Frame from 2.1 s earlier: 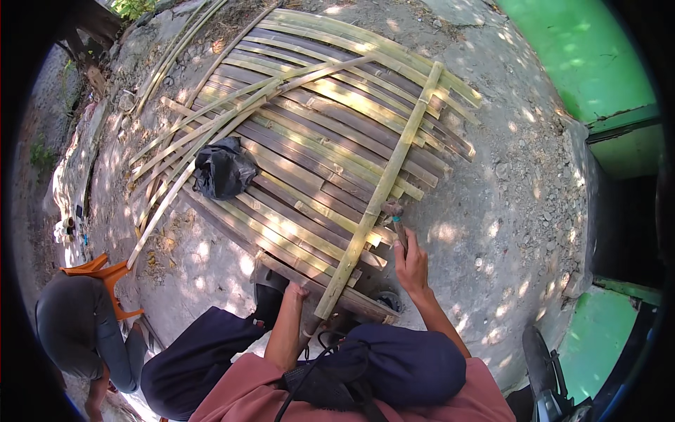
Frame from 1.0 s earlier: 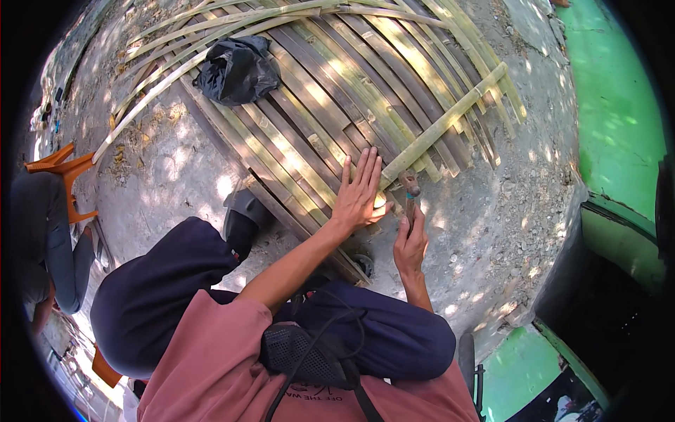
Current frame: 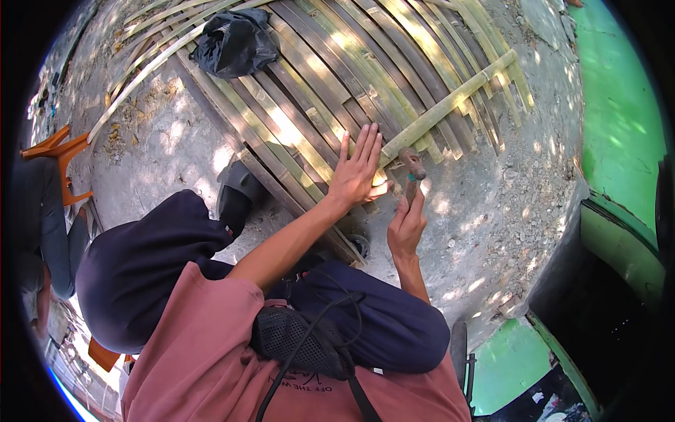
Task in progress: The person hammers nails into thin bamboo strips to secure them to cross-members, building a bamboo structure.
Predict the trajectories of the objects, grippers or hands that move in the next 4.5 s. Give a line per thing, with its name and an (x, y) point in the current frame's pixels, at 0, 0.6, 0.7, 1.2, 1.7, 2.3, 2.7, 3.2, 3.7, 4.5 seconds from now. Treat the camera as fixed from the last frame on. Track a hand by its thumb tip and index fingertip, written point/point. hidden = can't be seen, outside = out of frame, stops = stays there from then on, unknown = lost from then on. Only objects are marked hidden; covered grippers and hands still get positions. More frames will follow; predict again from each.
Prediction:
hammer with teal handle: (411, 188) (398, 201) (396, 198) (398, 194) (395, 215) (405, 194) (396, 203) (400, 192) (400, 190) (409, 190)
left hand: (394, 184)/(378, 133) (379, 188)/(377, 135) (385, 193)/(378, 137) (393, 191)/(377, 135) (389, 185)/(375, 134) (391, 187)/(377, 135) (389, 188)/(377, 135) (391, 191)/(376, 136) (395, 189)/(380, 134) (395, 196)/(383, 136)
right hand: (402, 199)/(411, 183) (398, 206)/(397, 187) (396, 206)/(394, 187) (394, 199)/(396, 183) (394, 209)/(397, 201) (398, 196)/(403, 191) (388, 204)/(393, 198) (395, 200)/(402, 195) (398, 195)/(404, 191) (405, 192)/(408, 197)

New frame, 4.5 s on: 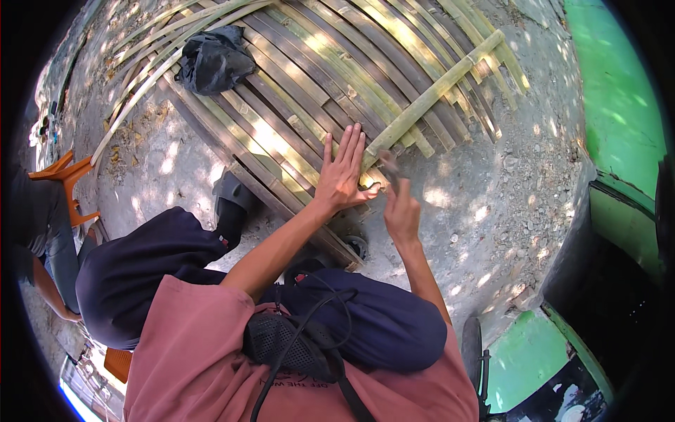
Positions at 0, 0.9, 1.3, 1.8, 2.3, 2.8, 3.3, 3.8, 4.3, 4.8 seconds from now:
hammer with teal handle: (394, 185) (404, 182) (394, 182) (445, 184) (469, 209) (407, 240) (370, 272) (377, 269) stops
left hand: (381, 192)/(362, 134) (373, 185)/(359, 129) (357, 160)/(353, 122) (349, 169)/(343, 131) (351, 168)/(346, 131) (363, 174)/(370, 143) (346, 177)/(357, 139) (366, 176)/(390, 153) (372, 180)/(374, 165) (379, 127)/(399, 125)
right hand: (390, 187)/(394, 192) (403, 179)/(406, 184) (389, 179)/(397, 181) (428, 189)/(425, 193) (427, 188)/(423, 189) (400, 242)/(393, 244) (365, 272)/(356, 272) (373, 269)/(366, 268) (367, 269)/(360, 269) (367, 265)/(361, 265)

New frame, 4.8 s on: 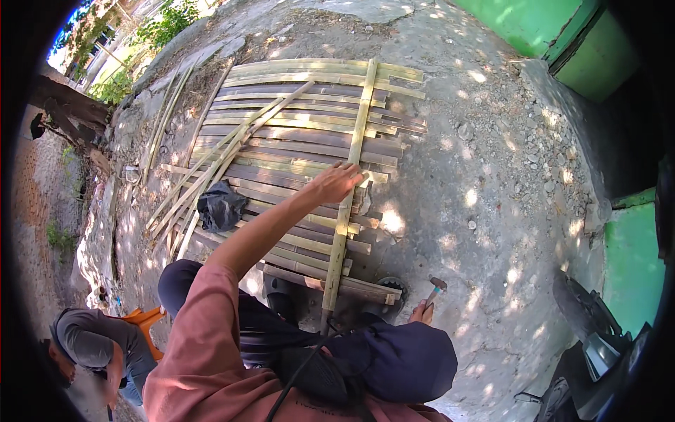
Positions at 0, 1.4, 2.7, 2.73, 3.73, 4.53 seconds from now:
left hand: (349, 188)/(360, 178) (303, 211)/(302, 197) (309, 201)/(299, 186) (309, 201)/(299, 186) (310, 206)/(302, 199) (359, 223)/(344, 221)
right hand: (423, 300)/(421, 304) (425, 290)/(429, 292) stops

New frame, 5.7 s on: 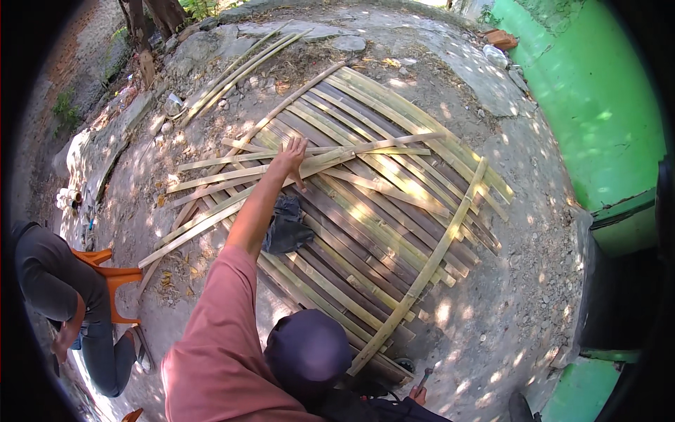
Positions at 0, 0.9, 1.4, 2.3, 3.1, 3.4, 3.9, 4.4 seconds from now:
hammer with teal handle: (422, 384) (420, 381) (432, 385) outside outside (467, 413) (448, 363) (441, 287)
bundle of loose bamboo strips: (287, 167) (312, 161) (415, 154) (477, 375) (444, 368) (453, 349) (475, 330) (475, 330)
left hand: (301, 192)/(307, 139) (301, 177)/(307, 158) (399, 178)/(424, 137) (456, 419)/(457, 420) outside (433, 387)/(440, 389) (323, 220)/(324, 187) (284, 229)/(275, 207)
right hand: (415, 385)/(418, 387) (412, 386)/(415, 387) (428, 393)/(429, 395) outside outside (466, 415)/(461, 416) (444, 366)/(440, 370) (432, 293)/(439, 295)

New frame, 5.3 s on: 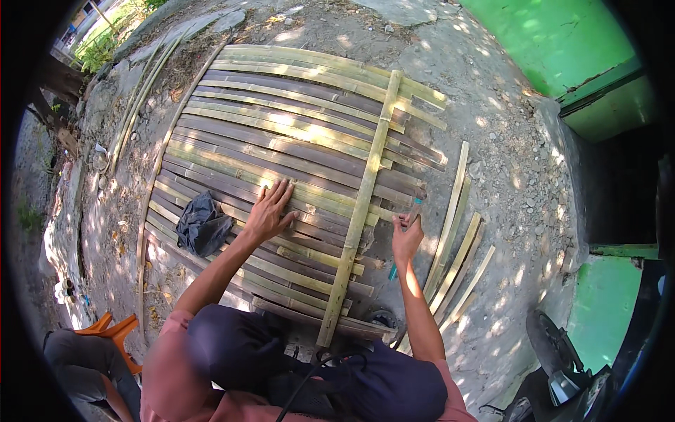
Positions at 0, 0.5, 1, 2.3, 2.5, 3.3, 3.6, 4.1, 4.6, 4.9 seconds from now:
hammer with teal handle: (408, 224) (418, 226) (418, 213) (420, 242) (428, 244) (422, 244) (441, 226) (433, 219) (409, 233) (388, 229)
left hand: (296, 213)/(290, 184) (306, 187)/(305, 164) (308, 173)/(303, 169) (312, 174)/(304, 171) (313, 174)/(305, 171) (312, 174)/(303, 170) (311, 175)/(301, 170) (312, 173)/(300, 171) (314, 175)/(303, 175) (313, 181)/(304, 177)
right hand: (395, 215)/(403, 218) (418, 216)/(412, 213) (407, 204)/(412, 204) (434, 227)/(424, 222) (438, 228)/(429, 222) (429, 229)/(417, 226) (448, 215)/(436, 213) (431, 209)/(423, 209) (404, 227)/(402, 228) (387, 231)/(392, 219)

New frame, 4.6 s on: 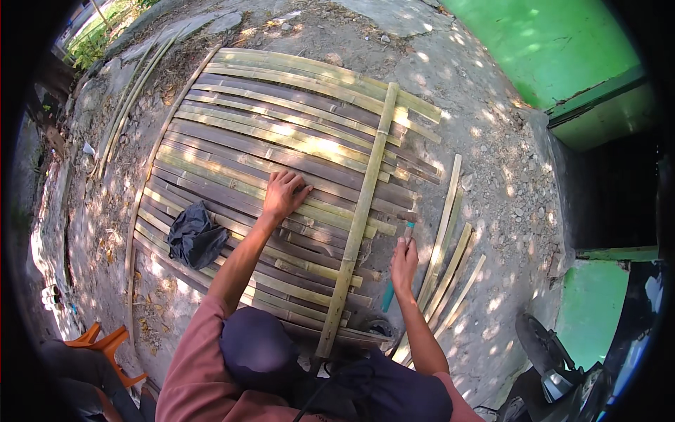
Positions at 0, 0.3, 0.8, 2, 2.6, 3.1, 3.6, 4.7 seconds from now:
hammer with teal handle: (404, 245) (384, 242) (399, 244) (402, 289) (404, 297) (402, 300) (404, 284) (382, 220)
small metal nail: hidden hidden hidden hidden hidden hidden (326, 248) (348, 214)
left hand: (310, 187)/(299, 187) (310, 193)/(300, 190) (316, 197)/(303, 191) (194, 223)/(192, 226) (192, 221)/(199, 225) (167, 231)/(165, 229) (311, 242)/(308, 239) (341, 227)/(341, 214)
right hand: (399, 240)/(397, 240) (383, 244)/(388, 232) (395, 246)/(398, 241) (399, 290)/(400, 292) (398, 294)/(397, 297) (397, 296)/(396, 301) (384, 286)/(397, 280) (366, 226)/(378, 221)

